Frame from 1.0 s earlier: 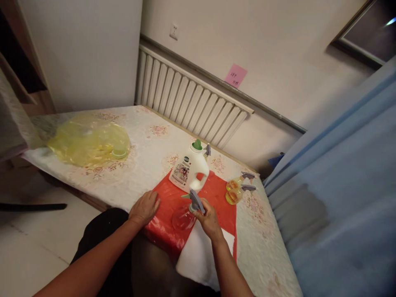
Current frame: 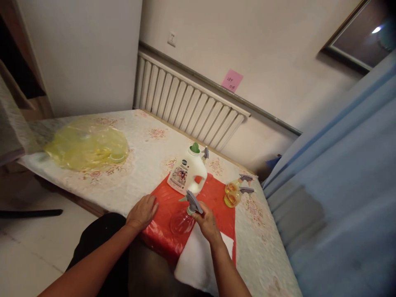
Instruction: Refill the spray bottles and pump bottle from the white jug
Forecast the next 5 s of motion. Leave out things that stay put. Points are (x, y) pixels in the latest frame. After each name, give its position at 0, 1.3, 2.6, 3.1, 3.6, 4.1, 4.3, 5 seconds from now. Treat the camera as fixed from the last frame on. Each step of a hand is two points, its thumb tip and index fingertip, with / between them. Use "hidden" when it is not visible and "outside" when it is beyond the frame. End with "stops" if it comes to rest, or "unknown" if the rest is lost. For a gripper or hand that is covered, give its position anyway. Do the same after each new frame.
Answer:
clear pink spray bottle: (181, 222) (181, 221) (181, 222) (181, 222) (182, 218) (187, 219) stops
left hand: (157, 203)/(157, 203) (157, 203)/(157, 202) (157, 203)/(156, 203) (157, 203)/(157, 203) (186, 213)/(187, 207) (193, 212)/(193, 208) (191, 212)/(194, 203) (190, 210)/(191, 196)

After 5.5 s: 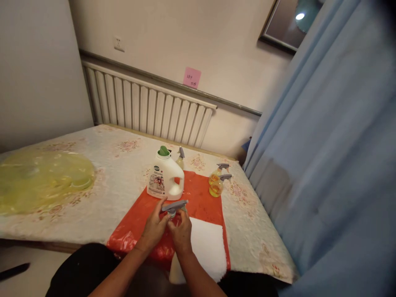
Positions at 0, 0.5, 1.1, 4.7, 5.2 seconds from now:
clear pink spray bottle: (170, 224) (170, 224) (169, 224) (202, 174) (202, 174)
grey spray head with teal trigger: (174, 207) (175, 207) (175, 207) (209, 163) (209, 163)
clear yellow spray bottle: (180, 163) (180, 163) (180, 163) (190, 162) (194, 197)
grey spray head with pale yellow trigger: (181, 153) (181, 153) (181, 153) (197, 150) (206, 181)
right hand: (172, 219)/(173, 211) (172, 220)/(173, 211) (171, 220)/(174, 211) (193, 157)/(195, 156) (201, 188)/(201, 184)

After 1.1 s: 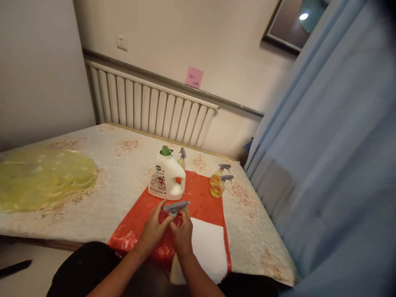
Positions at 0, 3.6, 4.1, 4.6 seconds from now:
clear pink spray bottle: (170, 224) (203, 174) stops
grey spray head with teal trigger: (176, 207) (210, 163) stops
clear yellow spray bottle: (181, 163) (191, 162) (195, 198) (171, 215)
grey spray head with pale yellow trigger: (183, 153) (199, 151) (208, 181) (179, 195)
right hand: (173, 220)/(175, 211) (195, 157)/(197, 156) (203, 188)/(202, 184) (174, 209)/(173, 202)

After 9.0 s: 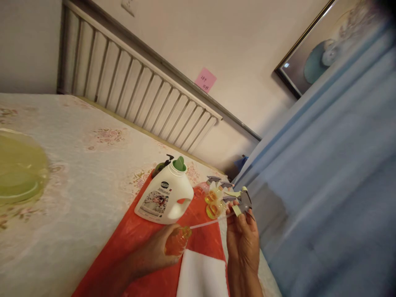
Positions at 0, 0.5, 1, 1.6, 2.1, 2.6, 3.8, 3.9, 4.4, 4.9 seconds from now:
white jug with green spout: (165, 196) (165, 196) (165, 196) (165, 196) (165, 196) (154, 176) (241, 249) (242, 257) (244, 269) (242, 271)
clear yellow spray bottle: hidden (178, 240) (178, 241) (177, 243) (177, 244) (177, 245) (171, 244) (166, 249) stops
grey spray head with pale yellow trigger: (243, 203) (243, 203) (203, 213) (187, 223) (185, 225) stops
right hand: (240, 212)/(244, 203) (241, 211)/(246, 202) (205, 220)/(204, 212) (191, 235)/(190, 228) (179, 202)/(180, 198) (169, 177)/(172, 178) (246, 231)/(248, 231) (245, 239)/(248, 238) (257, 261)/(240, 238) (255, 260)/(237, 240)

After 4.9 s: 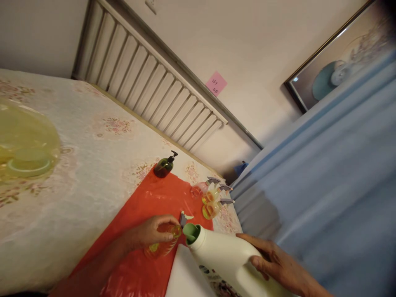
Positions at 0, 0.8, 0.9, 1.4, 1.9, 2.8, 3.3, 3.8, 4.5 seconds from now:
right hand: (249, 257)/(233, 238) (246, 252)/(231, 238) (246, 252)/(230, 238) (245, 249)/(231, 235) (245, 248)/(230, 231) stops

